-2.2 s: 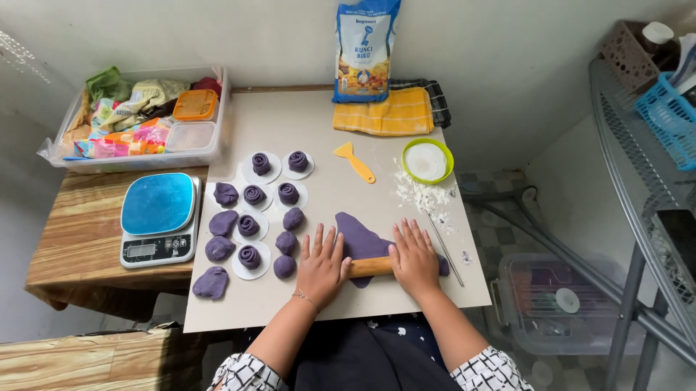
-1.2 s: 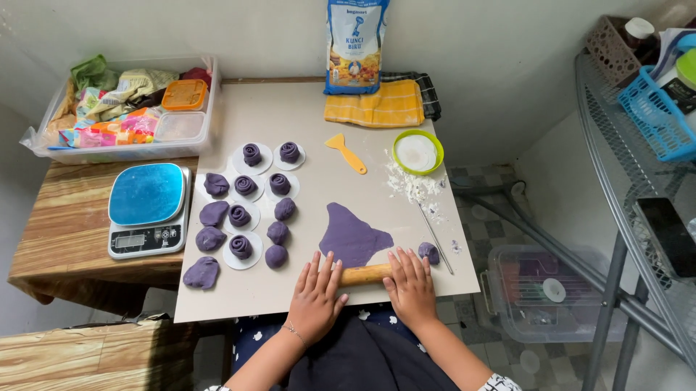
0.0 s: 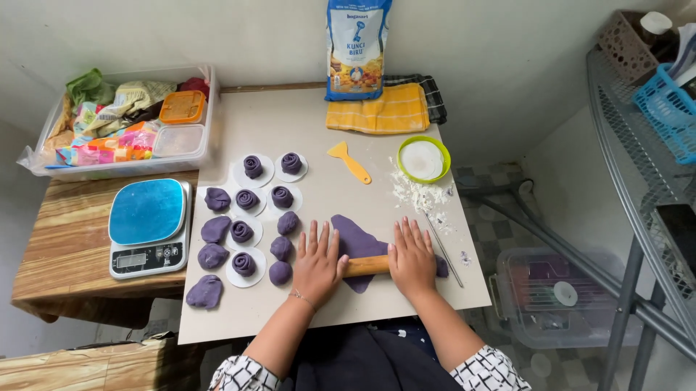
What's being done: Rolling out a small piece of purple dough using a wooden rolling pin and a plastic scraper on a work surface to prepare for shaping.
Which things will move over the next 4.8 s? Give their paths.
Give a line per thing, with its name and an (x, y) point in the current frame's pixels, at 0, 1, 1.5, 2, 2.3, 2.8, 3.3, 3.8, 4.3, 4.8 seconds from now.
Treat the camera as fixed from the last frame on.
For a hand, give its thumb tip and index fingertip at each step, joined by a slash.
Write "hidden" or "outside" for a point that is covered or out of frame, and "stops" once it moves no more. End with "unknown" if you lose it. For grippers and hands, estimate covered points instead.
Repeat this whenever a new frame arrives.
wooden rolling pin: (368, 265) (369, 271) (363, 253) (364, 250) (359, 250) (358, 231) (364, 266) (361, 239) (366, 266) (369, 252)
left hand: (348, 257)/(337, 232) (351, 274)/(338, 246) (342, 230)/(331, 210) (345, 240)/(331, 219) (352, 257)/(332, 232) (346, 215)/(327, 196) (346, 295)/(335, 262) (346, 234)/(333, 213) (345, 298)/(341, 267) (342, 234)/(340, 219)
right hand: (390, 246)/(396, 224) (392, 260)/(398, 238) (388, 226)/(395, 206) (386, 229)/(393, 212) (377, 235)/(385, 215) (373, 205)/(385, 185) (379, 278)/(388, 249) (376, 219)/(385, 198) (386, 281)/(387, 255) (399, 225)/(403, 207)

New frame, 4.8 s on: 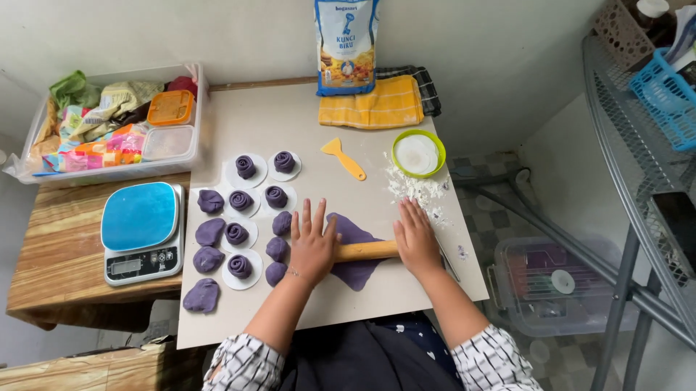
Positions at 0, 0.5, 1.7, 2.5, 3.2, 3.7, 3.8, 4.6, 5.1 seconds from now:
wooden rolling pin: (365, 251) (370, 270) (365, 267) (359, 247) (360, 225) (359, 225) (358, 230) (348, 184) (352, 187)
left hand: (338, 234)/(334, 218) (347, 284)/(335, 259) (342, 277)/(328, 247) (334, 230)/(316, 208) (349, 212)/(330, 191) (347, 207)/(331, 190) (345, 223)/(331, 197) (358, 270)/(341, 237) (361, 273)/(337, 237)
right hand: (395, 223)/(398, 204) (398, 266)/(400, 241) (394, 259)/(399, 236) (382, 223)/(397, 201) (381, 202)/(393, 183) (372, 205)/(384, 185) (367, 229)/(377, 202) (363, 199)/(364, 180) (425, 253)/(428, 242)

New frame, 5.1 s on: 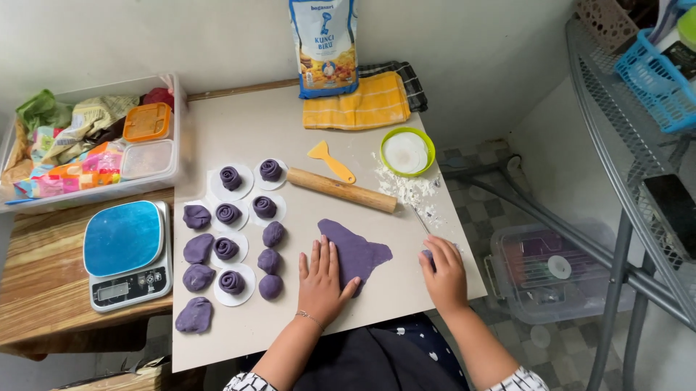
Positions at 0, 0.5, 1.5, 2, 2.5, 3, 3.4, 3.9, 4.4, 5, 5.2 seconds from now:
left hand: (358, 279)/(331, 243) (344, 296)/(321, 264) stops
right hand: (421, 254)/(424, 243) (431, 270)/(427, 255) (443, 272)/(436, 263) (443, 274)/(436, 260) (441, 268)/(432, 262) (443, 272)/(435, 269) (434, 271)/(438, 262) (438, 269)/(437, 262) (442, 270)/(433, 263) (449, 272)/(441, 264) (442, 274)/(440, 265)

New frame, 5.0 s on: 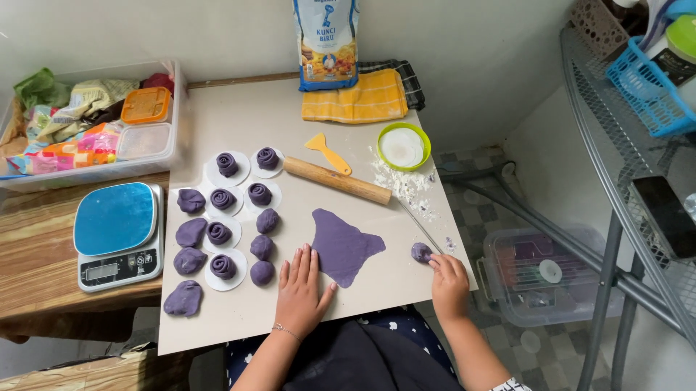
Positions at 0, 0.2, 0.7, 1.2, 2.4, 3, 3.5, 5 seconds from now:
tiny pinch of purple dough: hidden hidden hidden (437, 263) (386, 250) (391, 246) (388, 254) (454, 215)
right hand: (439, 265)/(432, 257) (432, 266)/(430, 257) (436, 267)/(426, 254) (443, 265)/(435, 251) (394, 249)/(384, 238) (402, 249)/(388, 232) (382, 252)/(382, 248) (453, 212)/(448, 209)

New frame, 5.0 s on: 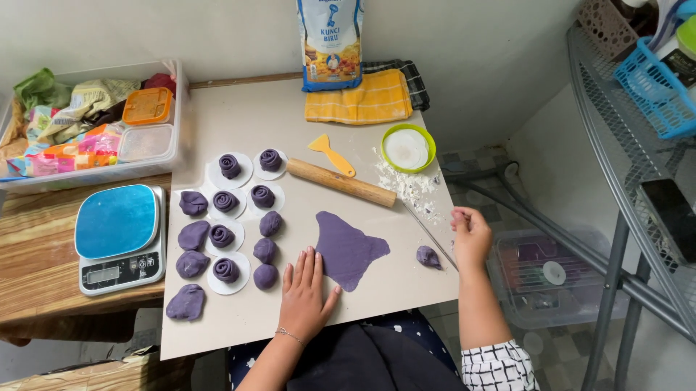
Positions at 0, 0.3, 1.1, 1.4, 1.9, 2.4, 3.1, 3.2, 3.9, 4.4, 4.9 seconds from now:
tiny pinch of purple dough: (460, 218) (455, 220) (415, 201) (446, 201) (438, 217) (432, 215) (433, 212) (434, 213) (434, 205) (434, 209) (434, 212)
right hand: (459, 215)/(455, 212) (452, 217)/(450, 210) (415, 200)/(412, 201) (447, 199)/(441, 194) (441, 211)/(433, 210) (427, 215)/(428, 205) (431, 212)/(428, 203) (429, 213)/(426, 204) (429, 203)/(427, 201) (442, 201)/(434, 186) (442, 214)/(430, 208)

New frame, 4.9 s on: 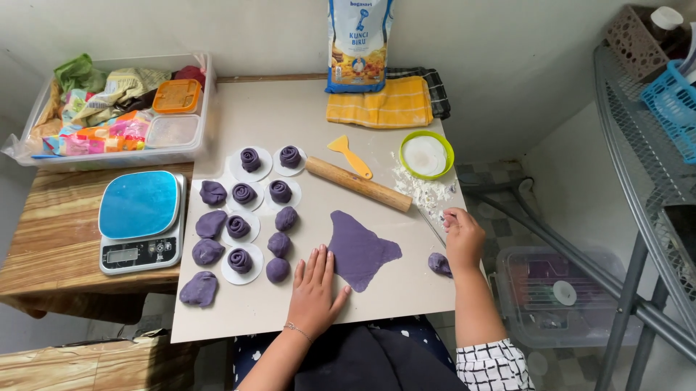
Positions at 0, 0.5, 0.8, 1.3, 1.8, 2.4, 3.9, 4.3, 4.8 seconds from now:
tiny pinch of purple dough: (449, 219) (439, 222) hidden hidden hidden hidden (358, 249) stops
right hand: (457, 221)/(445, 215) (445, 223)/(434, 218) (429, 224)/(426, 217) (417, 228)/(409, 216) (408, 231)/(400, 228) (402, 235)/(391, 232) (375, 250)/(362, 243) (356, 249)/(354, 249) (364, 251)/(354, 247)

